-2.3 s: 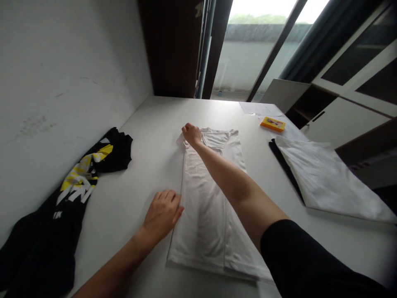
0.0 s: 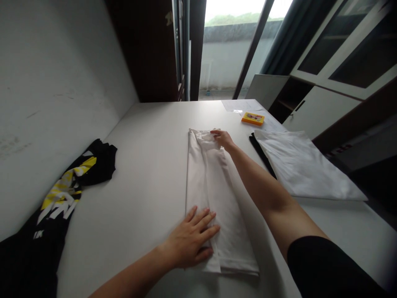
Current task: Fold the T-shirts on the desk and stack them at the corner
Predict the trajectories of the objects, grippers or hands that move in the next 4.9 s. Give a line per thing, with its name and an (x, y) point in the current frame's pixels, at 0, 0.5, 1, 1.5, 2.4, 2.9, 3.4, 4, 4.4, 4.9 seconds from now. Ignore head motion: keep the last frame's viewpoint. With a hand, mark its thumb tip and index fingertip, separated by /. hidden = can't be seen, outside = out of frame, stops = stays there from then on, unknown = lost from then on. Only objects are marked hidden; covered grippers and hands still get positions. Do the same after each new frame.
left hand: (214, 255)/(221, 230) (214, 255)/(221, 229) (213, 253)/(220, 229) (213, 254)/(220, 230) (220, 273)/(231, 248) (218, 270)/(227, 245) (218, 265)/(227, 235) outside (211, 247)/(220, 232) (204, 236)/(212, 220)
right hand: (214, 138)/(210, 133) (222, 138)/(221, 136) (217, 142)/(216, 139) (207, 134)/(207, 132) (188, 145)/(187, 138) (190, 140)/(190, 133) (211, 154)/(209, 147) (232, 203)/(224, 189) (237, 268)/(224, 241) (220, 198)/(217, 184)

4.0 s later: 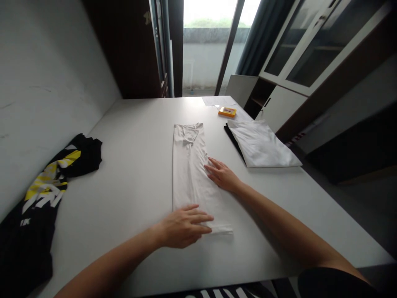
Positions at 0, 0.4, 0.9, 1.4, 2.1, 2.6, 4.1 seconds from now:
white T-shirt: (194, 172) (194, 172) (194, 172) (194, 172) (194, 172) (193, 178) (199, 207)
left hand: (201, 236)/(211, 234) (191, 206)/(198, 194) (187, 202)/(192, 189) (184, 200)/(189, 186) (171, 191)/(176, 191) (172, 212)/(187, 190) (174, 176)/(184, 181)
right hand: (209, 176)/(203, 166) (211, 218)/(201, 200) (199, 173)/(197, 163) (208, 190)/(202, 180) (228, 215)/(212, 206) (216, 229)/(198, 212) (212, 176)/(206, 177)

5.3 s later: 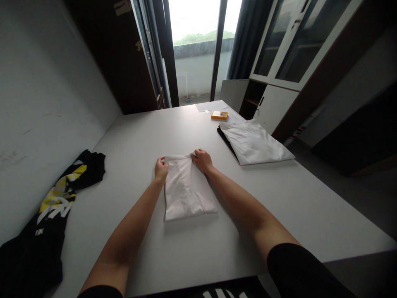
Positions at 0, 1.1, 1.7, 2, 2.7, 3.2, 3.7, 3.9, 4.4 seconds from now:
white T-shirt: (187, 187) (184, 182) (184, 182) (184, 182) (184, 181) (172, 172) stops
left hand: (169, 161)/(167, 158) (175, 167)/(173, 159) (197, 213)/(203, 195) (201, 213)/(202, 205) (185, 209)/(187, 189) unknown
right hand: (193, 155)/(194, 156) (191, 160)/(193, 152) (193, 158)/(195, 151) (193, 158)/(195, 151) (191, 160)/(191, 153) (195, 178)/(191, 178) (189, 186)/(186, 181) (188, 191)/(183, 188) (193, 188)/(189, 188)

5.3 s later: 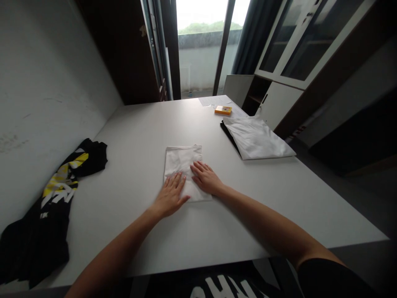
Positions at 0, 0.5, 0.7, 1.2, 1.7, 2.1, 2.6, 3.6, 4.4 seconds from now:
left hand: (189, 196)/(187, 177) (177, 184)/(173, 169) (181, 190)/(183, 175) (204, 227)/(212, 205) (202, 214)/(205, 192) (213, 224)/(217, 202) (201, 198)/(205, 182) (172, 168)/(169, 158) (204, 205)/(210, 186)
right hand: (193, 177)/(190, 165) (192, 183)/(189, 168) (196, 175)/(195, 164) (201, 168)/(198, 164) (189, 163)/(187, 155) (197, 157)/(197, 150) (197, 158)/(194, 152) (195, 161)/(195, 152) (198, 159)/(196, 153)

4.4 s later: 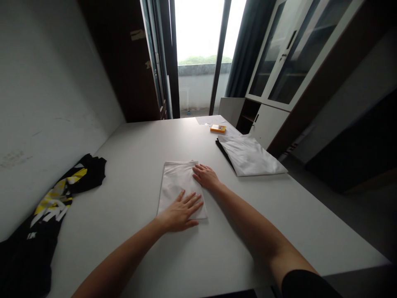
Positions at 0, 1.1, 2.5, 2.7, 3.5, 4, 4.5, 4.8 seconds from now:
white T-shirt: (182, 188) (182, 188) (182, 188) (182, 188) (182, 188) (182, 188) (191, 201) (191, 210)
left hand: (199, 224)/(205, 203) (208, 243)/(216, 220) (204, 236)/(214, 221) (209, 247)/(221, 225) (170, 184)/(168, 175) (169, 184)/(168, 175) (177, 188)/(174, 187) (175, 186)/(175, 187)
right hand: (194, 175)/(192, 169) (194, 173)/(193, 167) (194, 175)/(193, 169) (195, 175)/(193, 170) (181, 187)/(179, 174) (193, 176)/(193, 168) (190, 177)/(188, 173) (185, 182)/(184, 177)

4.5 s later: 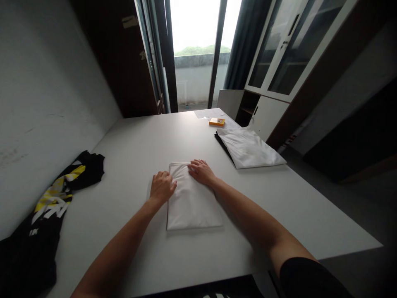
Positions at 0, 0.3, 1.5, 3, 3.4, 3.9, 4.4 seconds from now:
white T-shirt: (191, 195) (191, 203) (190, 201) (191, 200) (190, 201) (191, 196) (193, 194)
left hand: (176, 182)/(174, 181) (174, 180)/(175, 181) (217, 252)/(225, 227) (208, 250)/(215, 223) (215, 278)/(226, 240) (207, 256)/(214, 223) (170, 184)/(170, 177)
right hand: (189, 171)/(187, 167) (185, 176)/(183, 171) (195, 165)/(197, 161) (196, 164)/(195, 161) (195, 175)/(190, 174) (198, 166)/(193, 167) (195, 170)/(193, 166)

